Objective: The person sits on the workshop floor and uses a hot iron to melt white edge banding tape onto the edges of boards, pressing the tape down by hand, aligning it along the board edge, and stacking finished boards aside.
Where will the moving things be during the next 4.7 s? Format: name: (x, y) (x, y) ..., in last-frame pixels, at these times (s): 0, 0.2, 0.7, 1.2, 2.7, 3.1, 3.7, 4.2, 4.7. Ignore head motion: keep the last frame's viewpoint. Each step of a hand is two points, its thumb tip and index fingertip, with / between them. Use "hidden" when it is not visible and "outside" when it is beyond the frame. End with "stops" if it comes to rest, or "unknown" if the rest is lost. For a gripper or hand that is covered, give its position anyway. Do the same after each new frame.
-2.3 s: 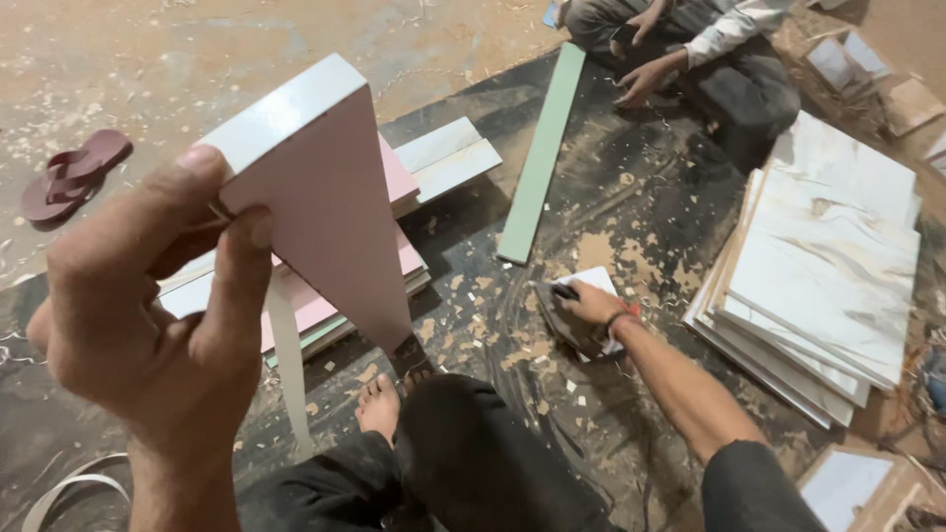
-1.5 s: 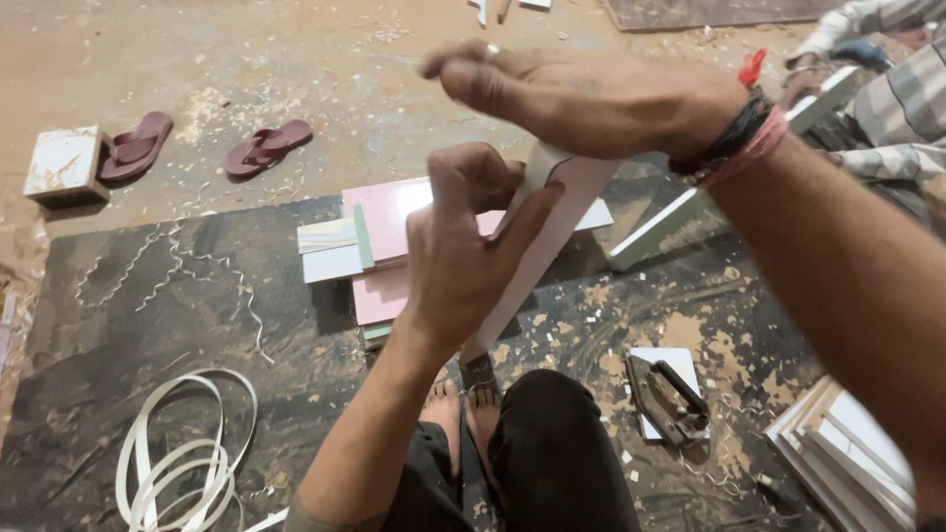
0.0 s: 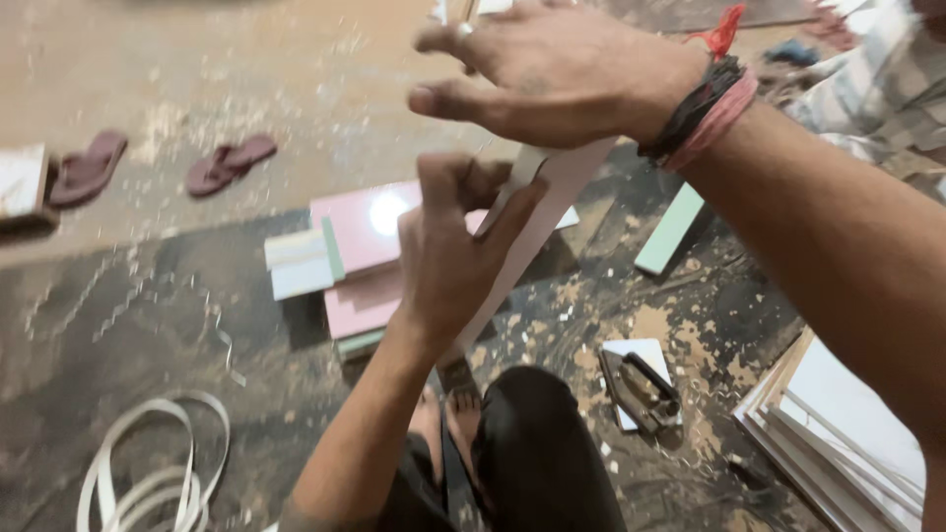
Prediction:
long pink laminated board: (525, 236) (521, 225) (515, 229) (517, 227) (465, 199) (490, 223) (485, 226) (431, 226) (378, 256)
white edge banding tape: (523, 166) (510, 160) (507, 160) (503, 160) (424, 285) (431, 304) (430, 304) (392, 321) (332, 373)
left hand: (535, 190)/(470, 174) (525, 186)/(459, 172) (518, 192)/(457, 176) (513, 189)/(455, 174) (403, 213)/(381, 155) (430, 233)/(401, 186) (429, 236)/(406, 192) (400, 265)/(382, 229) (406, 367)/(400, 346)

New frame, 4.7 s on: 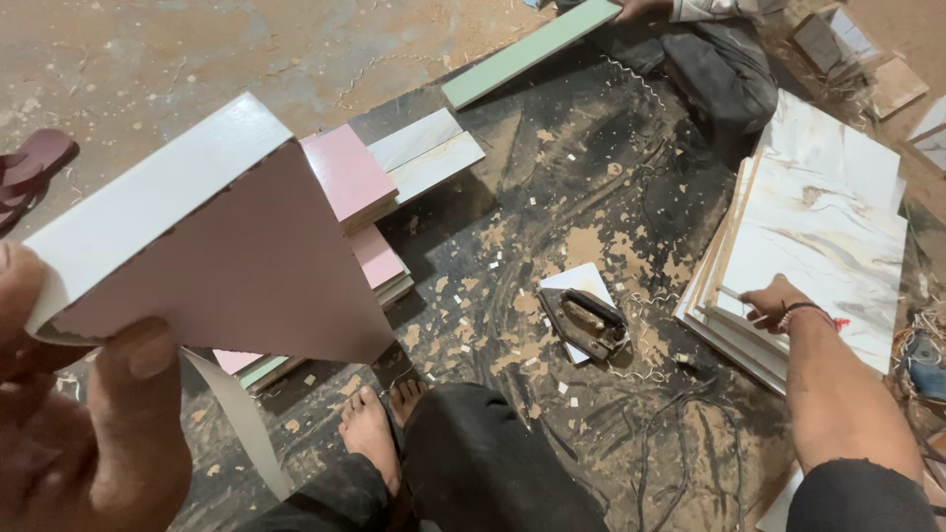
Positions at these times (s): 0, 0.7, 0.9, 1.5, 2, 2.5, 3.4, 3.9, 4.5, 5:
long pink laminated board: (251, 259) (295, 262) (312, 258) (308, 256) (270, 266) (251, 268) (329, 265) (374, 245) (380, 258) (342, 296)
white edge banding tape: (239, 414) (261, 419) (271, 423) (268, 420) (256, 433) (249, 437) (215, 269) (290, 190) (328, 224) outside
left hand: (330, 374)/(315, 354) (376, 401)/(369, 391) (377, 403)/(370, 392) (377, 405)/(368, 392) (377, 405)/(368, 393) (377, 406)/(368, 393) (225, 328)/(138, 288) (317, 240)/(255, 183) (355, 237)/(330, 202) (348, 227)/(316, 190)
right hand: (732, 294)/(747, 303) (722, 280)/(744, 275) (723, 280)/(745, 278) (683, 246)/(705, 228) (721, 273)/(744, 275) (725, 294)/(737, 284) (568, 230)/(569, 202) (266, 45)/(329, 55) (98, 174)/(115, 92) outside

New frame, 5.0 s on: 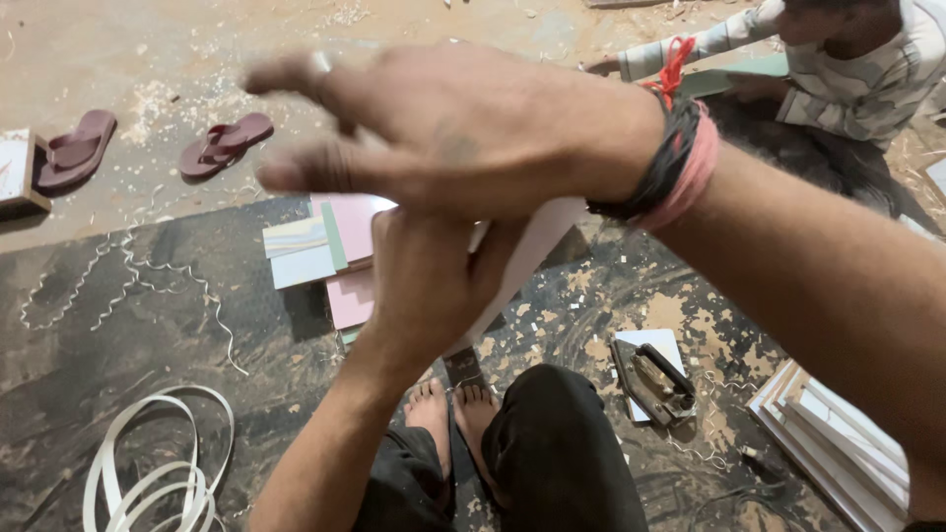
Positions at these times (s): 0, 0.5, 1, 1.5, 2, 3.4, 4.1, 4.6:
long pink laminated board: (529, 248) (506, 209) (504, 205) (448, 306) (439, 368) (392, 392) (385, 393) (383, 392)
metal iron with black handle: (655, 381) (655, 381) (655, 381) (655, 381) (655, 381) (655, 381) (648, 380) (586, 328)
white edge banding tape: (148, 465) (468, 180) (453, 261) (441, 308) (381, 402) (392, 386) (386, 387) (383, 387)
left hand: (531, 209)/(516, 178) (488, 211)/(472, 170) (475, 287)/(473, 238) (382, 336)/(383, 322) (310, 423)/(307, 426) (483, 371)/(475, 367) (480, 369)/(474, 358) (483, 366)/(477, 357)
right hand: (285, 186)/(251, 79) (551, 154)/(514, 38) (538, 146)/(529, 67) (578, 253)/(575, 225) (583, 331)/(577, 317) (536, 355)/(534, 337) (657, 362)/(665, 366) (600, 308)/(614, 307)

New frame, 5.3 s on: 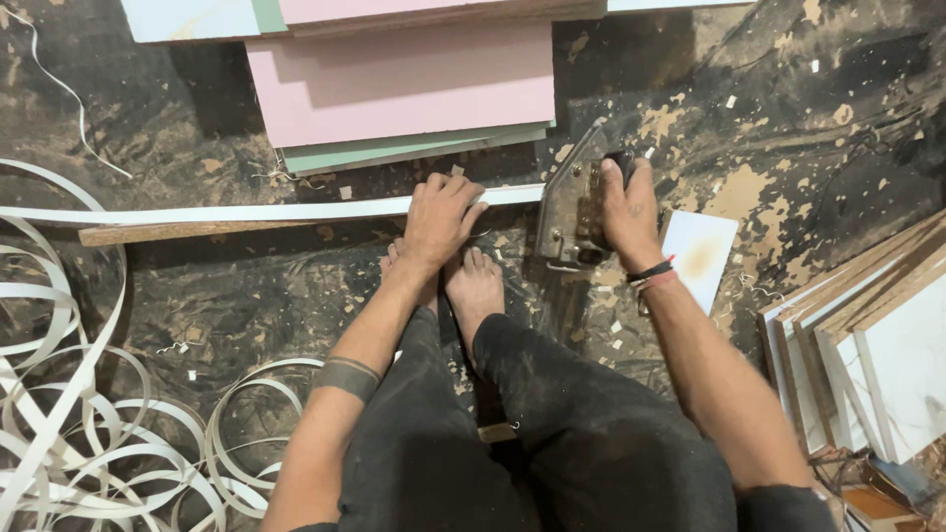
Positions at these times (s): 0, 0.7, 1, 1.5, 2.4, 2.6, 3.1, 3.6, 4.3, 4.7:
long pink laminated board: (333, 216) (343, 216) (317, 218) (335, 212) (452, 222) (445, 223) (438, 223) (446, 220) (438, 217) (439, 216)
metal iron with black handle: (579, 201) (580, 186) (526, 192) (518, 191) (547, 190) (509, 199) (670, 165) (565, 187) (463, 206) (432, 208)
white edge banding tape: (333, 210) (343, 211) (295, 214) (273, 218) (358, 244) (351, 245) (338, 247) (341, 244) (246, 259) (240, 260)
left hand: (486, 204)/(483, 188) (487, 206)/(480, 192) (403, 222)/(405, 200) (338, 227)/(334, 207) (448, 234)/(445, 218) (438, 237)/(432, 217) (427, 241)/(419, 223) (433, 236)/(423, 223) (339, 252)/(326, 238) (336, 251)/(325, 235)
right hand: (607, 161)/(616, 165) (579, 212)/(589, 188) (517, 218)/(527, 184) (514, 214)/(523, 179) (533, 224)/(548, 201) (486, 233)/(506, 206) (668, 176)/(684, 160) (558, 215)/(571, 193) (447, 233)/(472, 208) (416, 238)/(432, 206)

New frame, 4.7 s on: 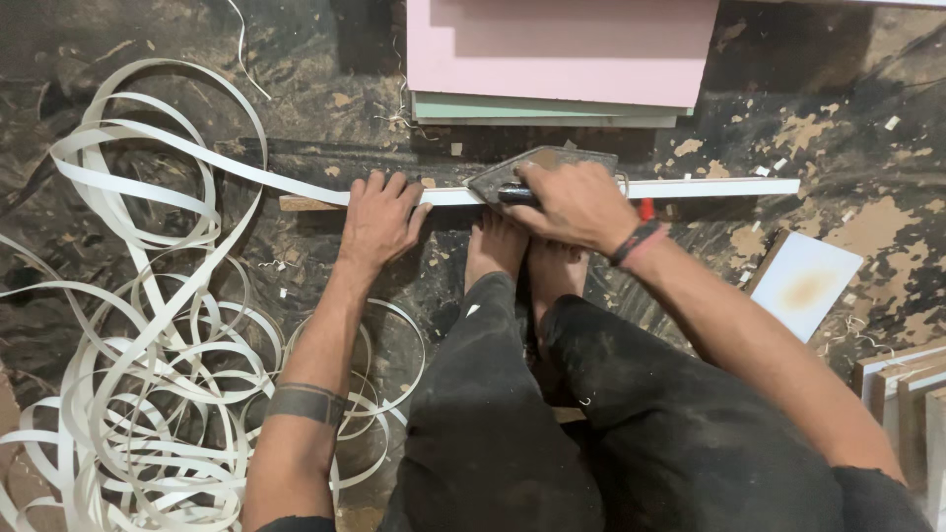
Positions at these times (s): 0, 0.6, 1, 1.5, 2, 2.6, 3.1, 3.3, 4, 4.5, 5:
long pink laminated board: (532, 192) (537, 195) (540, 194) (557, 192) (560, 193) (561, 190) (557, 193) (553, 192) (547, 194) stops
metal iron with black handle: (540, 180) (797, 172) (781, 176) (558, 179) (560, 181) (565, 180) (602, 176) (714, 181) (764, 194) (572, 192) (866, 197)
white edge banding tape: (340, 198) (368, 200) (368, 200) (371, 195) (383, 197) (379, 201) (377, 202) (376, 205) (375, 206) (367, 206) (366, 208)
left hand: (427, 207)/(419, 190) (454, 211)/(445, 193) (453, 210)/(443, 195) (456, 206)/(447, 192) (471, 209)/(462, 183) (470, 208)/(464, 187) (468, 208)/(464, 189) (466, 210)/(460, 191) (463, 212)/(458, 192) stops
right hand: (509, 209)/(530, 180) (803, 185)/(813, 157) (778, 188)/(779, 155) (531, 193)/(550, 149) (529, 197)/(544, 156) (526, 197)/(540, 162) (583, 187)/(599, 158) (699, 178)/(727, 148) (728, 174)/(748, 166) (525, 204)/(546, 177) (844, 163)/(849, 161)

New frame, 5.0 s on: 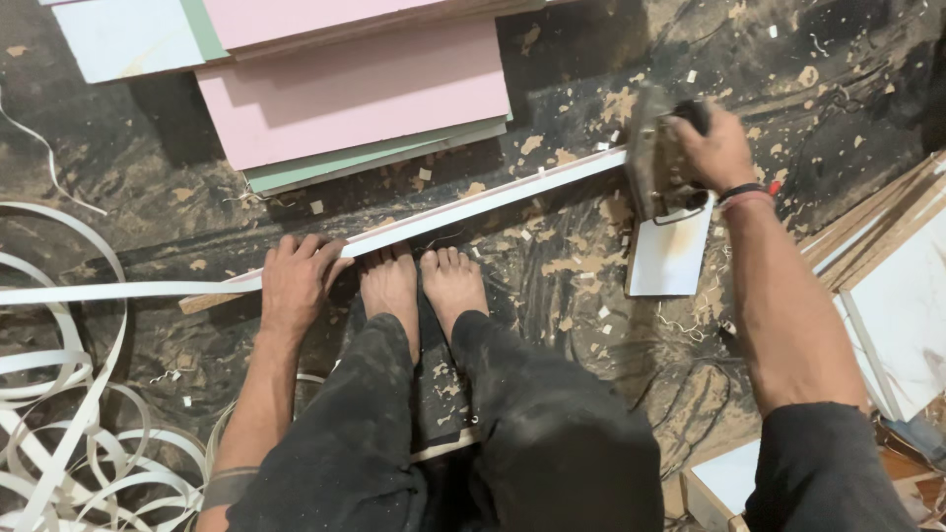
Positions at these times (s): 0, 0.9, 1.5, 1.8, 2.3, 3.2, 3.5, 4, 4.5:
long pink laminated board: (429, 222) (424, 237) (440, 223) (444, 220) (429, 233) (419, 236) (419, 232) (435, 226) (411, 240)
metal iron with black handle: (665, 152) (656, 231) stops
white edge banding tape: (256, 285) (249, 303) (257, 291) (258, 293) (256, 300) (252, 299) (251, 295) (315, 278) (284, 293)
left hand: (350, 262)/(343, 244) (344, 282)/(337, 262) (352, 270)/(345, 251) (352, 271)/(345, 254) (349, 278)/(343, 255) (347, 280)/(339, 258) (343, 276)/(335, 256) (422, 274)/(420, 218) (383, 267)/(357, 235)
right hand: (673, 118)/(678, 114) (592, 134)/(607, 154) (367, 198)/(377, 207) (339, 247)/(342, 208) (595, 117)/(605, 145) (610, 123)/(614, 101) (446, 188)/(454, 146) (551, 152)/(569, 130) (544, 166)/(547, 160)

